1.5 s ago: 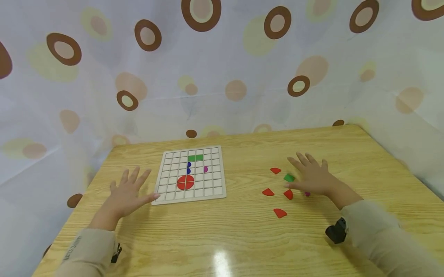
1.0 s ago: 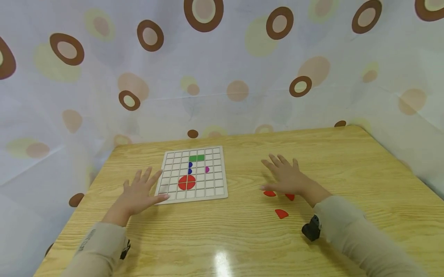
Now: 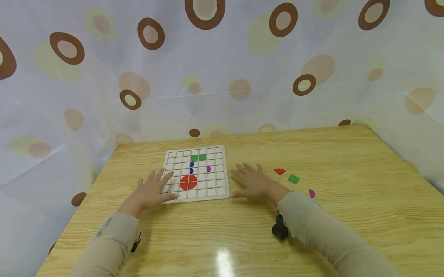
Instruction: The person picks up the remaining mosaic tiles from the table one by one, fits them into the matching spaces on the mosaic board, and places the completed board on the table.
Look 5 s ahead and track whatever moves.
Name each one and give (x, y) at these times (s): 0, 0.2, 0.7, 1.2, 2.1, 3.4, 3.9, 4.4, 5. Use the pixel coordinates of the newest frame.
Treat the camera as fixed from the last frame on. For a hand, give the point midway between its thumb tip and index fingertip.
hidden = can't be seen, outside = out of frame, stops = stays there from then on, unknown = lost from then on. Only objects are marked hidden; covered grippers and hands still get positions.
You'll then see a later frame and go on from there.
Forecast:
white grid mosaic board: (194, 173) (194, 173) (194, 173) (194, 172) (194, 174) hidden (211, 179) (216, 180) (223, 181)
right hand: (235, 180) (230, 182) (223, 185) (221, 184) unknown

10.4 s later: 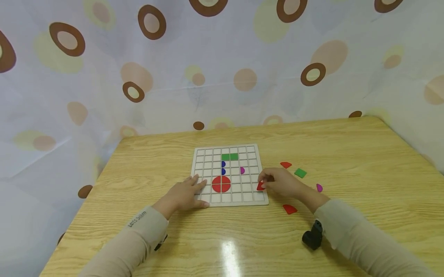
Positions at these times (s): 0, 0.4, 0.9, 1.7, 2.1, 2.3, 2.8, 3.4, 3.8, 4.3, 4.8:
red quarter-circle tile: (261, 186) (255, 187) (250, 187) (246, 187) stops
right hand: (264, 182) (258, 183) (253, 183) (249, 183) (247, 183) (248, 183) (248, 184) (253, 184) (260, 187) (274, 191) (283, 201)

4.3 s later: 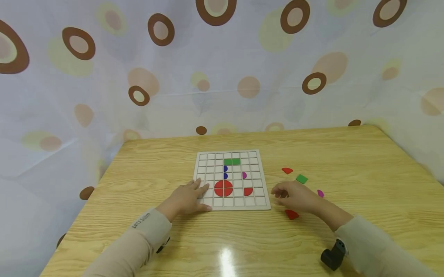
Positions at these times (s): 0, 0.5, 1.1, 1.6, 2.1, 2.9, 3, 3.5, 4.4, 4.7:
red quarter-circle tile: (291, 215) (291, 215) (290, 213) (289, 212) (288, 213) (279, 203) (278, 202) (271, 197) (257, 191) (250, 189)
right hand: (277, 196) (285, 205) (290, 212) (290, 212) (289, 211) (281, 202) (279, 201) (272, 196) (259, 190) (253, 189)

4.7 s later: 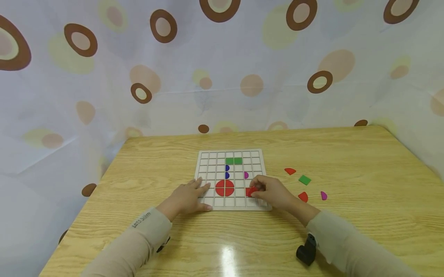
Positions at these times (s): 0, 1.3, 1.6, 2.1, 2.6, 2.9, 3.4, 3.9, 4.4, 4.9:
red quarter-circle tile: (252, 190) (242, 191) stops
right hand: (255, 190) (245, 186) (244, 185) (242, 187) (242, 187) (242, 187) (242, 187) (242, 187) (245, 188) (246, 189)

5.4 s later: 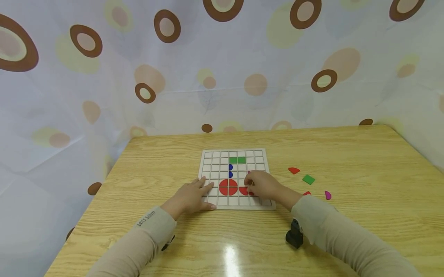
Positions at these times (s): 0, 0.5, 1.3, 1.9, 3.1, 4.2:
right hand: (250, 186) (257, 186) (282, 186) (296, 190) (309, 194) (303, 192)

